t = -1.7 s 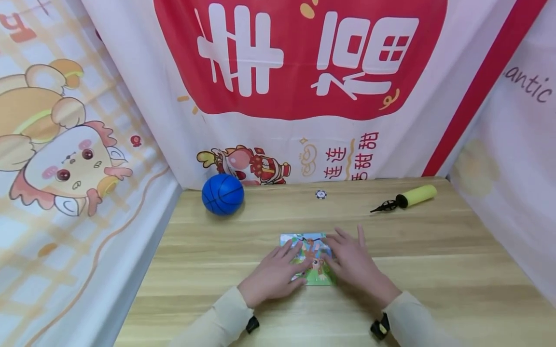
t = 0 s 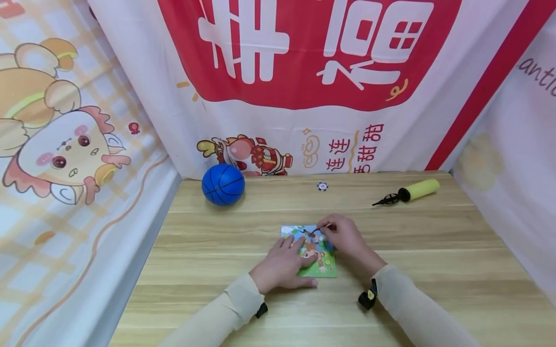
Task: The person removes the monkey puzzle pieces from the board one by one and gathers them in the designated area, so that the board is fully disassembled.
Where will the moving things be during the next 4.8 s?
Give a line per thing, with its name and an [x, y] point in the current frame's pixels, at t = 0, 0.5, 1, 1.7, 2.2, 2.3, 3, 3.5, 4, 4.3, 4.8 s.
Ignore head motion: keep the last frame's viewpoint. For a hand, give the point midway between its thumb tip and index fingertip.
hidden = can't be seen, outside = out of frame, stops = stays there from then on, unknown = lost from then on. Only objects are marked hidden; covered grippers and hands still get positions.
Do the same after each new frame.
blue corner puzzle piece with branch: [321, 233] [345, 228] [374, 230] [383, 234] stops
right hand: [315, 227] [343, 219] [373, 221] [381, 225] [377, 220] [371, 219] [307, 230] [303, 232] [304, 230] stops

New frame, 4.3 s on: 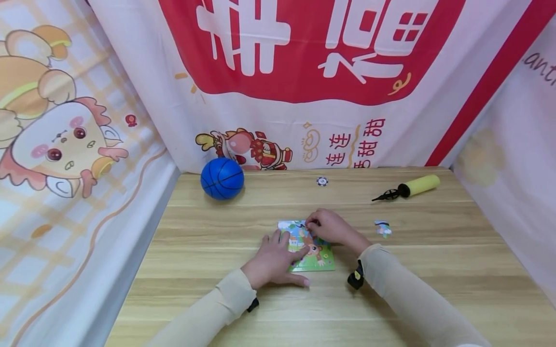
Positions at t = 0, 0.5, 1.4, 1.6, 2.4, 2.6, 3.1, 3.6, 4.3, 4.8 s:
blue edge puzzle piece with monkey tail: [301, 227] [300, 228] [319, 225] [337, 221] [347, 230] stops
right hand: [303, 225] [302, 223] [322, 214] [339, 213] [348, 220] [349, 220] [348, 221] [347, 219] [329, 218] [312, 221]

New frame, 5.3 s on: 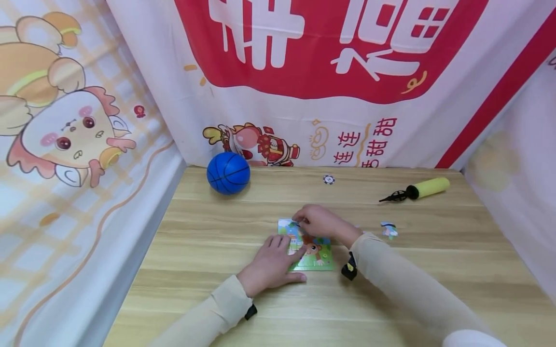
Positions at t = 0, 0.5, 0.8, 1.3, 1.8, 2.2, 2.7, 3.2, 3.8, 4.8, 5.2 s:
monkey puzzle board: [306, 244] [306, 244] [306, 244] [306, 244] [306, 244] [306, 244] [287, 237] stops
sky and leaves corner puzzle piece: [286, 227] [286, 227] [286, 227] [285, 226] [286, 227] [293, 218] [325, 230] [324, 232] hidden hidden hidden
puzzle piece with monkey ear: [322, 243] [322, 243] [322, 243] [322, 243] [322, 243] [322, 243] [322, 243] [322, 243] [322, 243] [300, 235] [300, 234]
left hand: [302, 261] [303, 261] [303, 262] [303, 262] [302, 263] [302, 262] [285, 254] [280, 242] [282, 237] [286, 238] [287, 238]
right hand: [292, 222] [290, 224] [288, 224] [286, 222] [287, 222] [292, 213] [323, 222] [319, 223] [297, 233] stops

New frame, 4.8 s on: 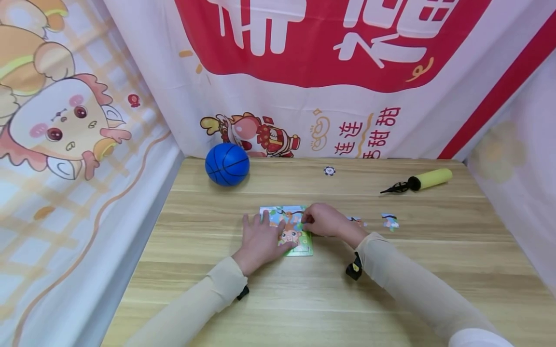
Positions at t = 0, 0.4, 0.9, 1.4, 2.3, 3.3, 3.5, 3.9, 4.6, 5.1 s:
puzzle piece with monkey ear: [301, 228] [301, 229] [326, 225] [390, 244] [395, 248] stops
left hand: [286, 232] [287, 231] [287, 231] [287, 231] [286, 232] [272, 234] unknown
right hand: [298, 226] [299, 223] [326, 216] [390, 235] [394, 241] [338, 222] [313, 217] [285, 219] stops

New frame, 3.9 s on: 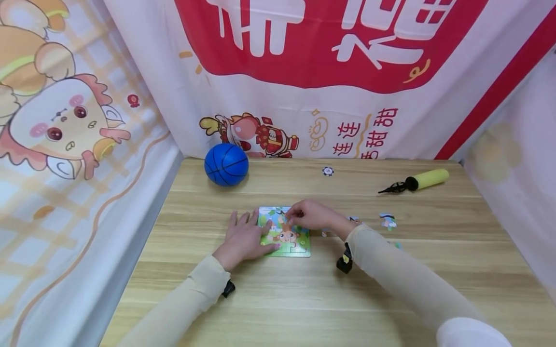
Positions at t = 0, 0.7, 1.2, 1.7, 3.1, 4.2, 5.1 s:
puzzle piece with monkey face: [285, 230] [285, 230] [283, 228] [308, 230] [360, 251] hidden hidden
right hand: [284, 219] [279, 220] [280, 219] [307, 219] [358, 236] [280, 223] [269, 225]

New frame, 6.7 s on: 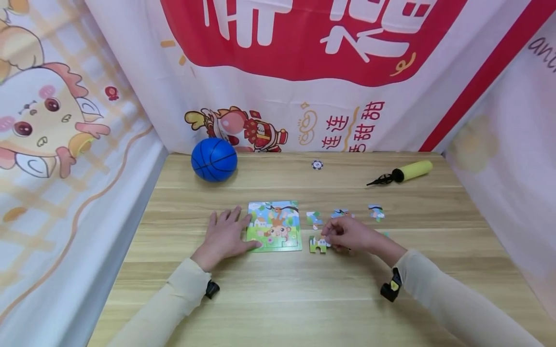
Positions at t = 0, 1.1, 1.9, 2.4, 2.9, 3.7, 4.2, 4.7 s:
green grass corner puzzle piece: [291, 242] [291, 242] [291, 242] [289, 238] [291, 236] [392, 265] stops
right hand: [321, 237] [301, 228] [283, 231] [284, 229] [287, 227] [386, 254] [386, 253] [372, 244]

